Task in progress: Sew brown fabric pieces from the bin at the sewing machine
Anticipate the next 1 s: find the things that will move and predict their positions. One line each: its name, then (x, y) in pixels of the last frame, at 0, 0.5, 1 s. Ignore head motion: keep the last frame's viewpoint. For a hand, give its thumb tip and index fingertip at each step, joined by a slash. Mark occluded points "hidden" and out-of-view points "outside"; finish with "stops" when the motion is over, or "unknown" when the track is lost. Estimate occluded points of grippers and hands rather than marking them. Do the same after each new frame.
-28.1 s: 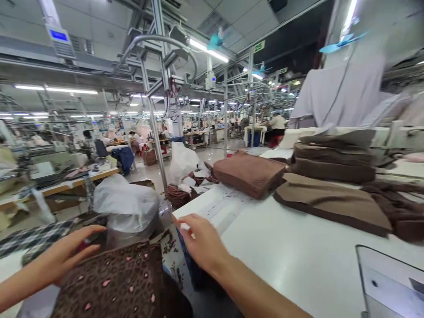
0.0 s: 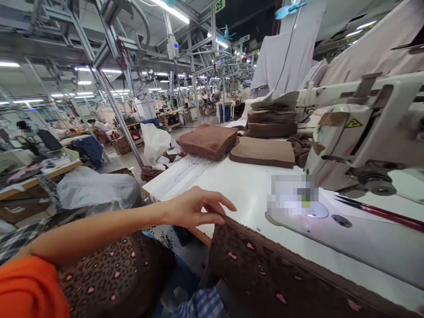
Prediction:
brown leopard-print fabric piece: (291, 281) outside (93, 240)
left hand: (223, 224)/(234, 213) outside (125, 198)/(133, 191)

